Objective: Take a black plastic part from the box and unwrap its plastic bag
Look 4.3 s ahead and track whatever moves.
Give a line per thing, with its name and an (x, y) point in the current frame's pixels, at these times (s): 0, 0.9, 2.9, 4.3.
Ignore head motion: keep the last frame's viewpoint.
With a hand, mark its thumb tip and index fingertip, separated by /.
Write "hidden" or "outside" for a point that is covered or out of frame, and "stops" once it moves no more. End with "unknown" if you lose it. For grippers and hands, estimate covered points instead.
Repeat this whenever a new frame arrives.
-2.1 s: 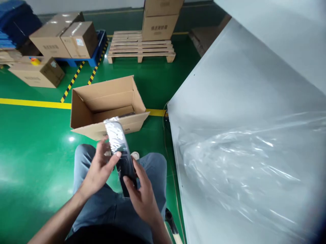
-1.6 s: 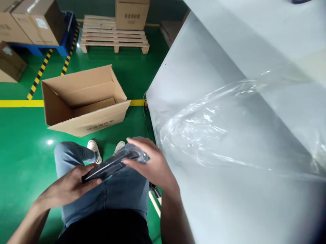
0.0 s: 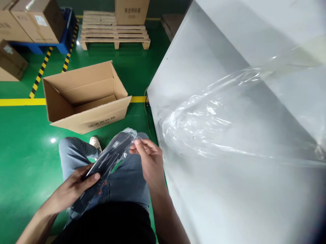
black plastic part: (102, 169) (108, 159) (94, 143) (107, 161)
small clear plastic bag: (106, 169) (112, 157) (98, 142) (109, 159)
left hand: (102, 173)/(103, 179) (102, 162)/(107, 159) (89, 145)/(95, 150) (111, 158)/(112, 154)
right hand: (136, 138)/(134, 143) (120, 149)/(122, 156) (102, 170)/(108, 161) (118, 155)/(110, 158)

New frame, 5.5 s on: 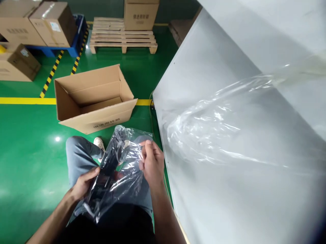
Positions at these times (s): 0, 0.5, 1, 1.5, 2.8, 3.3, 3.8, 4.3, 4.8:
black plastic part: (106, 169) (109, 167) (96, 147) (105, 162) (110, 158) (111, 149) (114, 148) (118, 162) (117, 170)
small clear plastic bag: (120, 171) (121, 165) (106, 145) (115, 168) (117, 159) (109, 151) (114, 151) (115, 164) (113, 170)
left hand: (100, 165)/(114, 166) (105, 160)/(110, 167) (92, 140)/(97, 149) (101, 156)/(107, 161) (107, 149)/(108, 152) (107, 148)/(109, 150) (109, 153)/(114, 151) (118, 162)/(118, 159) (117, 170)/(118, 161)
right hand: (147, 138)/(139, 146) (153, 136)/(144, 138) (118, 161)/(122, 172) (142, 145)/(135, 141) (128, 157)/(130, 152) (110, 167)/(108, 166) (107, 171)/(102, 171) (121, 139)/(116, 129) (116, 136)/(109, 133)

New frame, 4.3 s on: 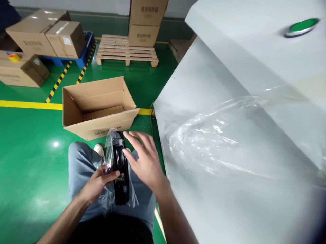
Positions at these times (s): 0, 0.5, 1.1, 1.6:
black plastic part: (120, 169) (119, 178) (130, 179) (96, 146)
small clear plastic bag: (117, 172) (116, 177) (121, 169) (91, 141)
left hand: (121, 170)/(120, 167) (119, 177)/(120, 169) (127, 187)/(126, 171) (95, 145)/(94, 139)
right hand: (125, 147)/(121, 137) (120, 144)/(115, 140) (118, 137)/(105, 127) (127, 118)/(125, 110)

